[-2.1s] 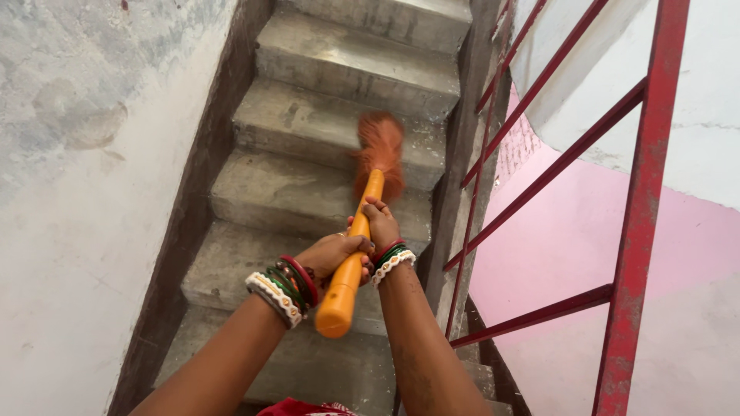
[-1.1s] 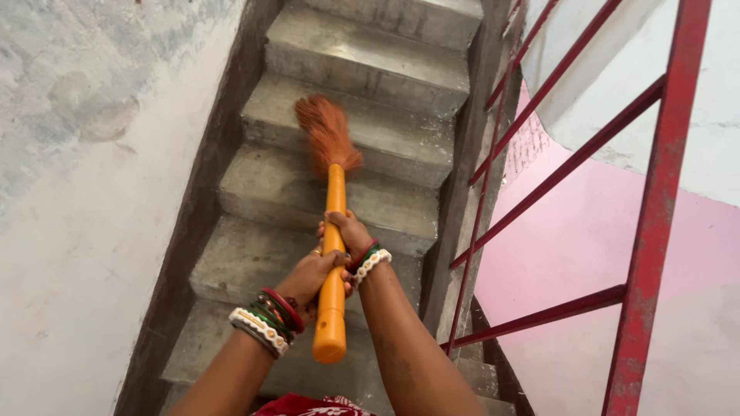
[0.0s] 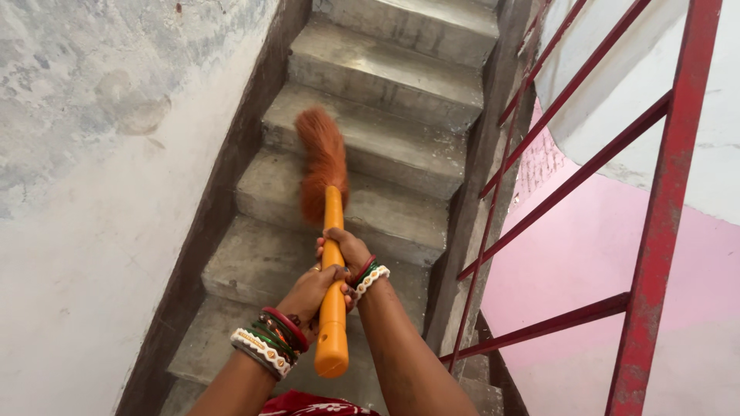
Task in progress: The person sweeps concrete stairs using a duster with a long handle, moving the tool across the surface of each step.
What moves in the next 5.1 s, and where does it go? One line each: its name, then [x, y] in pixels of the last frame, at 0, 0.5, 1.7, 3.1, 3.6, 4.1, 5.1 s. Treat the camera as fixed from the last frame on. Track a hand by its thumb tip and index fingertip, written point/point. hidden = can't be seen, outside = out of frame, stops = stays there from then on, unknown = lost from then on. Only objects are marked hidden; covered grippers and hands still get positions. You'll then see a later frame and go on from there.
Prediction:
orange long-handled duster: [333, 215] [384, 233] [367, 211] [396, 216] [370, 184] [345, 196] [333, 169]
left hand: [345, 268]/[345, 272] [384, 277]/[386, 280] [373, 259]/[373, 262] [395, 268]/[395, 271] [373, 250]/[374, 232] [359, 249]/[356, 249] [349, 230]/[347, 213]
right hand: [326, 230]/[324, 233] [373, 242]/[371, 247] [359, 222]/[355, 228] [387, 227]/[384, 231] [364, 200]/[361, 201] [342, 213]/[340, 218] [330, 187]/[329, 185]

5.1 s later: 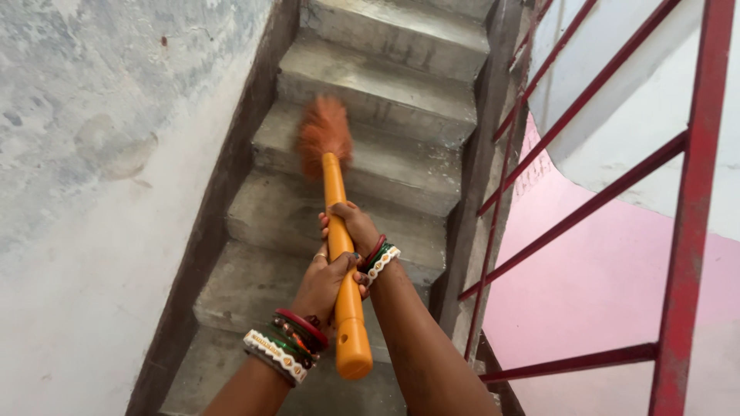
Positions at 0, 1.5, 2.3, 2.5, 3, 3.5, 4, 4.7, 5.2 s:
orange long-handled duster: [335, 190] [335, 205] [344, 205] [315, 194] [328, 213] [342, 200] [290, 203] [353, 200] [324, 195]
left hand: [355, 254]/[351, 236] [345, 260]/[346, 250] [322, 275]/[329, 257] [305, 271]/[305, 245] [333, 278]/[331, 254] [320, 275]/[327, 254] [310, 253]/[310, 247] [346, 259]/[348, 251] [328, 246]/[331, 242]
right hand: [332, 206]/[330, 204] [331, 221]/[330, 220] [329, 220]/[340, 215] [304, 213]/[317, 204] [326, 232]/[329, 228] [328, 220]/[345, 212] [291, 217]/[287, 215] [344, 214]/[347, 210] [319, 207]/[323, 203]

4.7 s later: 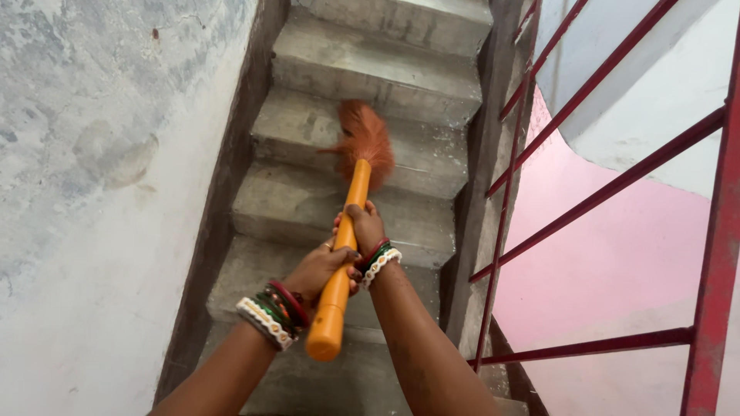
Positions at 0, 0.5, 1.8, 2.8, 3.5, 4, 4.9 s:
orange long-handled duster: [357, 191] [327, 187] [342, 185] [379, 183] [409, 191] [361, 143] [397, 195]
left hand: [354, 254]/[356, 245] [335, 241]/[338, 236] [360, 246]/[359, 245] [356, 270]/[363, 249] [407, 247]/[403, 247] [344, 186]/[343, 195] [382, 192]/[389, 204]
right hand: [348, 205]/[350, 201] [323, 199]/[326, 195] [339, 201]/[338, 190] [359, 205]/[363, 194] [399, 201]/[402, 193] [333, 142]/[334, 132] [392, 200]/[386, 170]

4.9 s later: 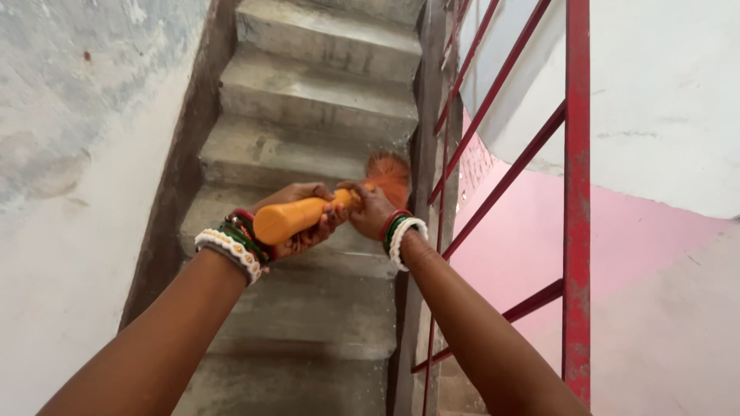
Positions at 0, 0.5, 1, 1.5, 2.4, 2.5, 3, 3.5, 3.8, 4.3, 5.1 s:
orange long-handled duster: [349, 196] [342, 179] [270, 184] [356, 201] [317, 197] [331, 196] [334, 195] [332, 204] [371, 209] [300, 181] [373, 203]
left hand: [331, 193]/[340, 204] [242, 194]/[268, 180] [247, 219]/[242, 203] [288, 233]/[292, 226] [290, 263]/[287, 254] [300, 255]/[298, 247] [333, 260]/[331, 244] [289, 274]/[289, 264] [290, 243]/[296, 238] [256, 261]/[254, 247] [263, 230]/[275, 221]
right hand: [347, 202]/[339, 176] [303, 202]/[293, 180] [260, 202]/[254, 184] [327, 226]/[313, 201] [299, 237]/[296, 224] [309, 233]/[307, 218] [326, 218]/[316, 184] [308, 244]/[307, 219] [331, 231]/[335, 214] [274, 217]/[272, 192] [329, 228]/[327, 209]

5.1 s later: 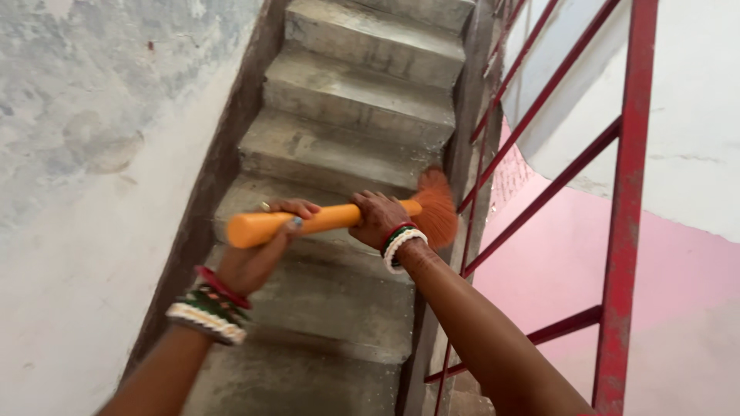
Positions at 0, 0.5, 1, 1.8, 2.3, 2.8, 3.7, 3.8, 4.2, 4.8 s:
orange long-handled duster: [401, 208] [320, 172] [358, 192] [345, 162] [273, 179] [356, 189] [292, 195] [302, 194] [362, 208] [312, 175]
left hand: [293, 225]/[306, 217] [222, 254]/[230, 236] [310, 253]/[312, 239] [214, 225]/[223, 207] [218, 264]/[215, 247] [277, 243]/[282, 234] [253, 290]/[251, 275] [256, 284]/[255, 270] [283, 273]/[287, 261] [203, 281]/[209, 261]
right hand: [353, 229]/[353, 210] [281, 213]/[280, 195] [337, 226]/[328, 212] [291, 191]/[289, 175] [254, 224]/[245, 206] [321, 220]/[320, 207] [281, 243]/[269, 231] [287, 241]/[279, 229] [327, 244]/[326, 232] [274, 223]/[269, 208]

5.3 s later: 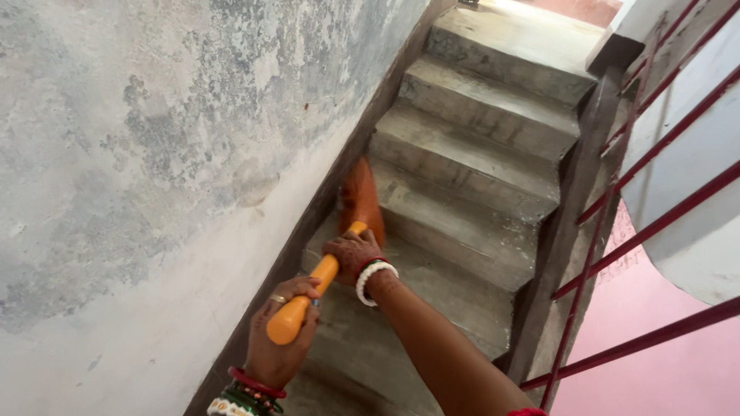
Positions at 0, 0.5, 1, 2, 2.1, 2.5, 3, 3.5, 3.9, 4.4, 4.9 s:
orange long-handled duster: [354, 231] [385, 235] [343, 207] [399, 217] [385, 219] [420, 238] [426, 213] [388, 220] [421, 223] [446, 236] [388, 204]
left hand: [311, 308]/[311, 292] [335, 281]/[338, 270] [297, 296]/[296, 279] [323, 303]/[330, 291] [330, 303]/[334, 291] [361, 281]/[364, 270] [376, 239]/[381, 230] [369, 269]/[371, 254] [407, 273]/[408, 259] [349, 260]/[358, 251] [337, 284]/[341, 269]
right hand: [333, 270]/[326, 256] [367, 255]/[366, 238] [318, 251]/[313, 239] [356, 254]/[355, 240] [351, 257]/[348, 243] [383, 262]/[384, 250] [390, 225]/[391, 210] [360, 230]/[356, 216] [395, 250]/[395, 233] [391, 250]/[390, 230] [357, 240]/[350, 223]

